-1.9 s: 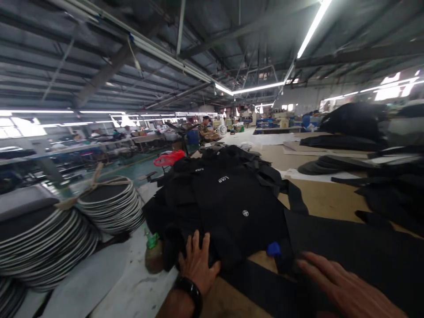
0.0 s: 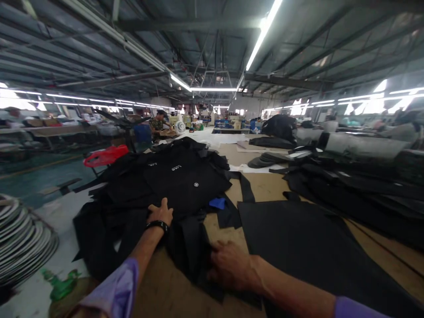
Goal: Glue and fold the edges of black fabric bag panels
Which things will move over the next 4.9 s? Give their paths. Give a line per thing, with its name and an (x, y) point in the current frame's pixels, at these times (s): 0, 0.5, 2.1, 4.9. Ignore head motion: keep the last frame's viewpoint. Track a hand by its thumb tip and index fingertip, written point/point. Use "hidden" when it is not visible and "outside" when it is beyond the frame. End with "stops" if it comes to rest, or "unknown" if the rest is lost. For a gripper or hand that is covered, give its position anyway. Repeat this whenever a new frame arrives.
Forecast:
pile of black fabric bags with straps: (162, 190) (156, 189) (169, 182) (169, 182)
glue bottle with green nozzle: (72, 298) hidden hidden (281, 296)
left hand: (172, 208)/(165, 203) (239, 236)/(239, 229) (259, 260)/(251, 240) outside/(263, 266)
right hand: (211, 279)/(215, 265) (276, 309)/(266, 270) (329, 211)/(330, 212) (321, 301)/(284, 270)

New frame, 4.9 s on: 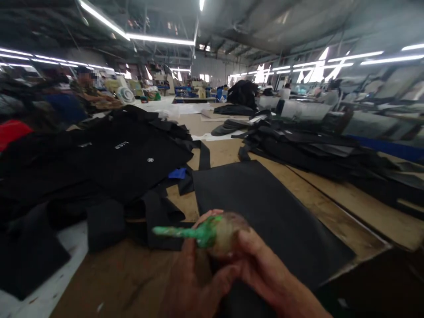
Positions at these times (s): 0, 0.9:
glue bottle with green nozzle: (220, 235) (310, 261)
left hand: (225, 260)/(207, 217) (234, 224)/(227, 204)
right hand: (242, 228)/(219, 215) (320, 263)/(307, 248)

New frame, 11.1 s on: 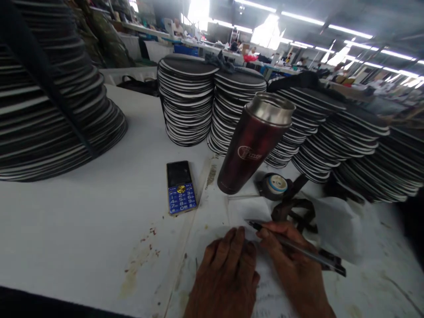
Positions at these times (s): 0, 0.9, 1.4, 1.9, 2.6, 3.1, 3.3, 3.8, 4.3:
white paper notepad: (258, 265) (261, 264) (261, 265) (262, 264) (264, 271) (269, 288) (272, 296) outside outside
black and silver pen: (295, 246) (295, 246) (296, 249) (299, 247) (307, 246) (275, 236) (275, 237) outside outside
left hand: (253, 269)/(252, 245) (254, 267)/(251, 244) (254, 267)/(251, 245) (253, 266)/(252, 245) (253, 270)/(254, 247) (247, 269)/(256, 250) (245, 268)/(246, 238) (244, 272)/(248, 244) (243, 277)/(260, 259)
right hand: (262, 232)/(261, 232) (263, 232)/(262, 232) (263, 233)/(264, 235) (266, 230)/(266, 234) (276, 225)/(273, 218) (264, 225)/(253, 215) (264, 227)/(256, 219) (312, 278)/(313, 264) outside

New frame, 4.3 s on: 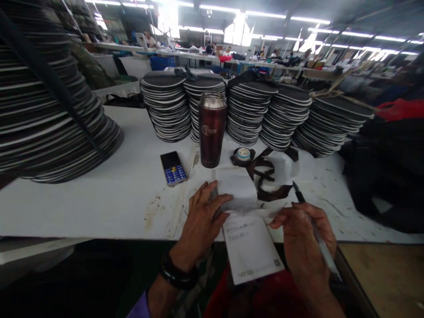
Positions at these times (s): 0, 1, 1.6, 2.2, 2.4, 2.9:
black and silver pen: (316, 230) (313, 275) (311, 273) (315, 271) stops
left hand: (221, 211)/(230, 198) (221, 221)/(234, 208) stops
right hand: (295, 211)/(294, 209) (282, 258)/(285, 255) (282, 256)/(284, 253) (289, 254)/(285, 251) stops

